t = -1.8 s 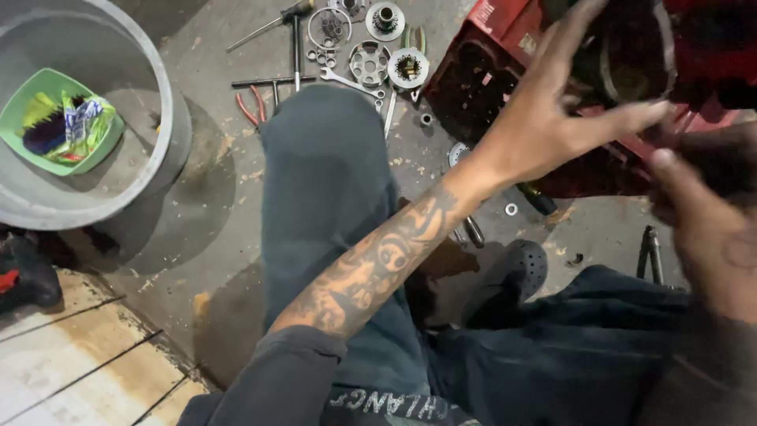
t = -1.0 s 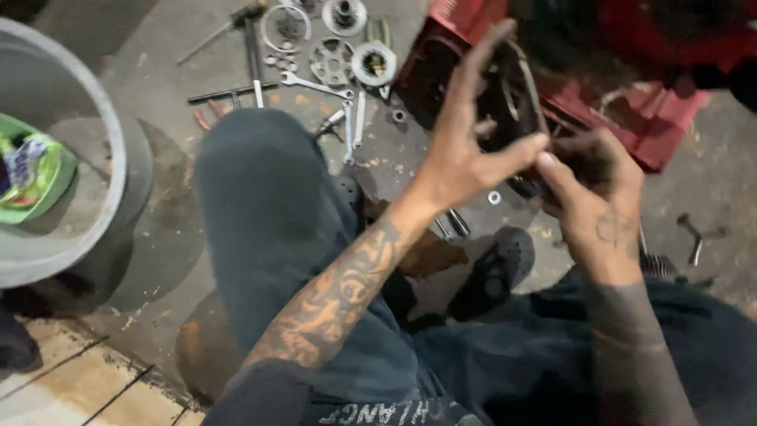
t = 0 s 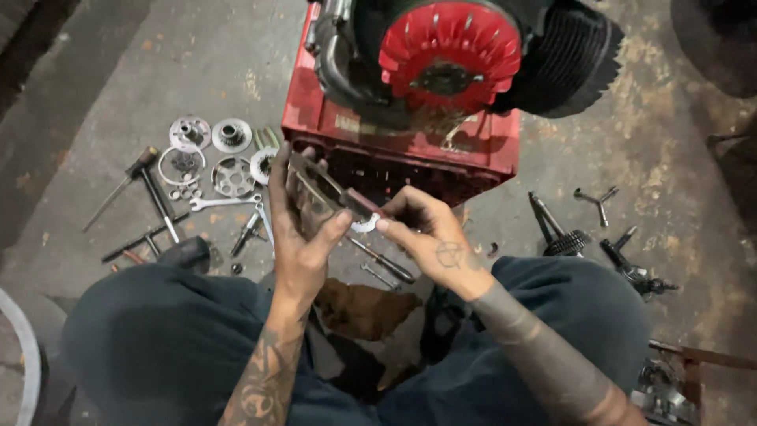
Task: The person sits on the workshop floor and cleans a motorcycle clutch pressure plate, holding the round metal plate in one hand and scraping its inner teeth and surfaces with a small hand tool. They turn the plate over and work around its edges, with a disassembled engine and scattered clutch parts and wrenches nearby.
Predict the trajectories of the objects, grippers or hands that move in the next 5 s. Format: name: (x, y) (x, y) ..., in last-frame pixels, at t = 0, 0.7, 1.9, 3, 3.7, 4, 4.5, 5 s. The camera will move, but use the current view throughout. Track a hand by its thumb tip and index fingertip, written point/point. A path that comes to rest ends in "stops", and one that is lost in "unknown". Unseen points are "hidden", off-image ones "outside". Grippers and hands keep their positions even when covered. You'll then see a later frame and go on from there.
brown segmented clutch friction plate: (317, 189) (321, 188) (315, 193) (333, 207) (312, 205) (389, 138) (378, 117) (373, 138)
red-handled file: (373, 209) (374, 209) (367, 212) (380, 241) (362, 210) (406, 186) (422, 154) (410, 161)
left hand: (347, 214)/(285, 144) (352, 216)/(289, 149) (348, 221)/(281, 151) (342, 232)/(317, 160) (323, 220)/(294, 157) (413, 185)/(377, 86) (400, 158)/(356, 62) (387, 168)/(347, 80)
right hand: (375, 221)/(383, 218) (375, 222)/(382, 218) (374, 229)/(380, 226) (386, 260)/(385, 251) (369, 219)/(367, 204) (406, 196)/(397, 187) (424, 166)/(422, 163) (413, 173)/(413, 164)

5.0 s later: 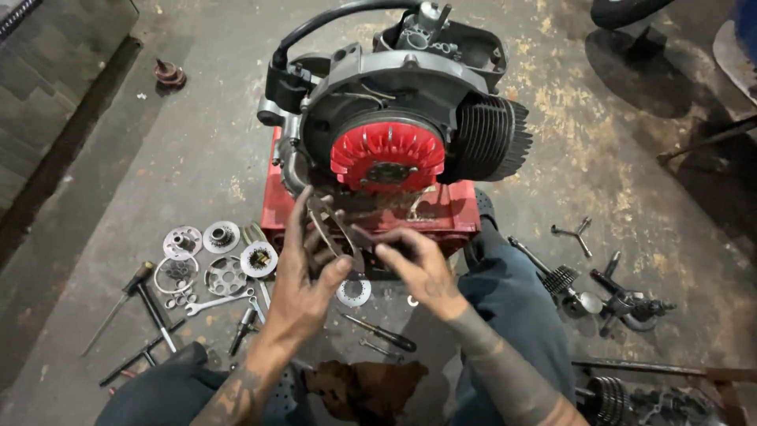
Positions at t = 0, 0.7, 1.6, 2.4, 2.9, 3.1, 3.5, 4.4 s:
brown segmented clutch friction plate: (332, 233) (307, 251) (285, 262) (299, 260) (312, 264) (316, 270) (323, 281) (333, 278)
red-handled file: (376, 240) (367, 241) (352, 278) (356, 268) (373, 246) (371, 247) (346, 261) (356, 250)
left hand: (346, 259)/(306, 189) (277, 250)/(318, 228) (233, 258)/(296, 228) (251, 256)/(300, 231) (261, 246)/(325, 235) (267, 248)/(332, 239) (286, 255)/(343, 250) (300, 260)/(341, 251)
right hand: (380, 250)/(380, 242) (372, 250)/(370, 242) (355, 285)/(351, 272) (364, 276)/(360, 263) (377, 252)/(379, 236) (374, 253)/(375, 239) (350, 271)/(347, 254) (357, 258)/(355, 243)

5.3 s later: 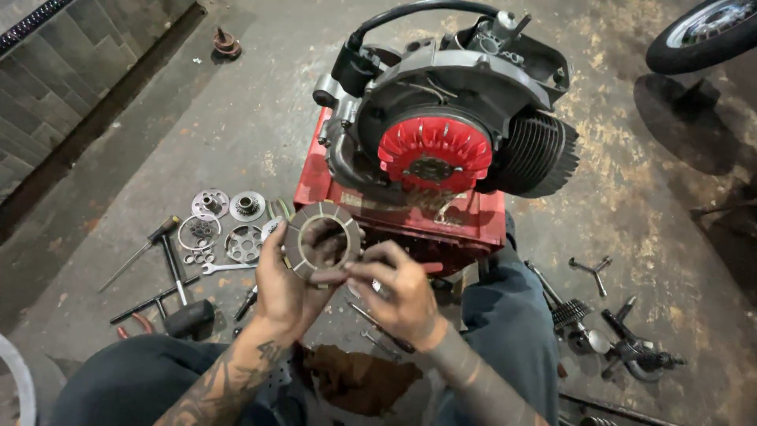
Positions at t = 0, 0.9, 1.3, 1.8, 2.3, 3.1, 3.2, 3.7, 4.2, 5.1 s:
brown segmented clutch friction plate: (323, 243) (305, 238) (318, 244) (334, 258) (354, 274) (346, 259) (349, 258) (355, 251) (317, 242) (305, 239)
red-handled file: (361, 273) (375, 254) (368, 264) (395, 243) (381, 254) (371, 260) (405, 225) (387, 266) (361, 258) (335, 294)
left hand: (280, 222)/(338, 214) (261, 221)/(313, 206) (272, 221)/(333, 218) (293, 225)/(356, 230) (328, 241)/(373, 244) (312, 230)/(358, 232) (312, 232)/(358, 230) (304, 227)/(360, 246) (254, 225)/(333, 209) (256, 229)/(315, 204)
right hand: (350, 283)/(348, 264) (371, 260)/(372, 244) (366, 272)/(366, 256) (392, 249)/(396, 234) (382, 259)/(382, 244) (370, 271)/(374, 256) (400, 237)/(407, 224) (394, 260)/(384, 251) (376, 272)/(356, 238) (344, 305)/(322, 280)

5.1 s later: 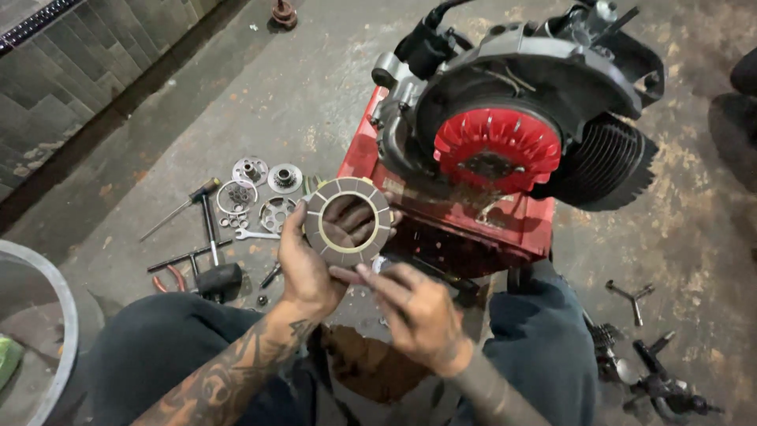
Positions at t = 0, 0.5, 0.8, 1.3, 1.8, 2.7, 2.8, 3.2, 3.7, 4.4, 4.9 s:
brown segmented clutch friction plate: (348, 221) (359, 227) (364, 232) (372, 239) (372, 258) (395, 287) (392, 288) (393, 276) (397, 284) (387, 271) (376, 253)
red-handled file: (373, 282) (429, 238) (433, 238) (441, 241) (431, 250) (440, 248) (427, 258) (438, 237) (426, 255) (425, 271) (418, 276)
left hand: (301, 204)/(363, 187) (317, 203)/(378, 197) (323, 207)/(379, 205) (334, 207)/(390, 213) (349, 219)/(402, 236) (377, 247)/(415, 259) (378, 247)/(418, 261) (366, 230)/(415, 255) (384, 243)/(428, 250) (366, 237)/(415, 232) (344, 221)/(401, 207)
right hand: (380, 295)/(362, 265) (434, 248)/(426, 220) (437, 245)/(430, 225) (445, 244)/(438, 228) (440, 255)/(431, 236) (448, 254)/(442, 233) (436, 265)/(426, 244) (449, 244)/(441, 222) (432, 260)/(423, 236) (401, 289)/(385, 272) (396, 298)/(378, 279)

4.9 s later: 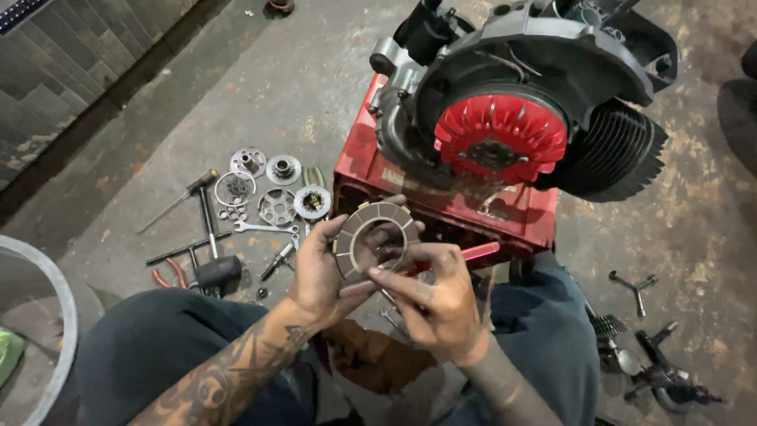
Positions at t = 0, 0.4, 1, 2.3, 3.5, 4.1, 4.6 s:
brown segmented clutch friction plate: (377, 245) (359, 227) (75, 129) (313, 195) (315, 202) stops
red-handled file: (420, 270) (442, 248) (462, 254) (459, 291) (463, 304) (452, 259) (560, 337)
silver inner-toothed clutch plate: (391, 262) (391, 262) (391, 262) (391, 262) (392, 265) (301, 292) (269, 288)
left hand: (343, 214)/(402, 199) (317, 201)/(377, 180) outside/(89, 86) (333, 213)/(322, 180) (392, 280)/(399, 260) (286, 291)/(313, 275) (210, 278)/(272, 252)
right hand: (397, 292)/(378, 273) (425, 264)/(409, 239) (449, 261)/(440, 239) (442, 306)/(434, 294) (448, 319)/(445, 305) (434, 267)/(429, 240) (542, 335)/(550, 308)

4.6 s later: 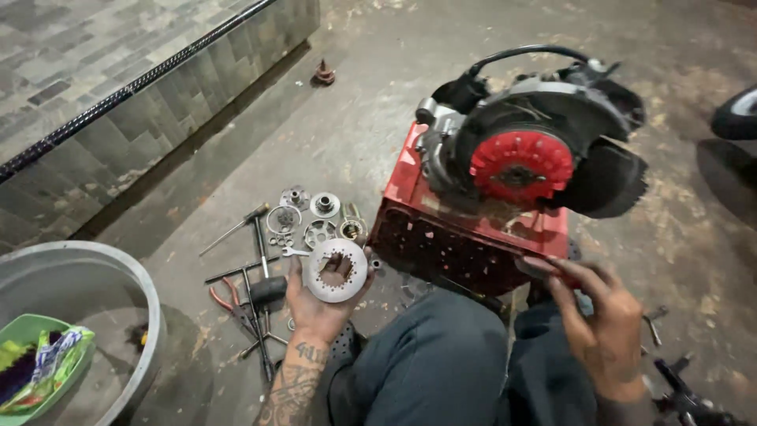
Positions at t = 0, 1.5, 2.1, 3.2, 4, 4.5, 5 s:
red-handled file: (568, 276) (447, 280) hidden (544, 309) (559, 309) (560, 260) (559, 255)
silver inner-toothed clutch plate: (337, 270) (424, 231) (395, 255) (472, 265) (489, 261) (478, 236) (468, 227)
left hand: (296, 257)/(340, 242) (399, 208)/(436, 204) (367, 219)/(393, 210) (435, 234)/(491, 229) (459, 226)/(510, 223) (451, 202)/(498, 201) (442, 194)/(491, 190)
right hand: (556, 276)/(559, 256) (434, 282)/(432, 266) (455, 276)/(452, 263) (519, 316)/(511, 293) (534, 310)/(530, 289) (534, 264)/(529, 246) (534, 251)/(534, 235)

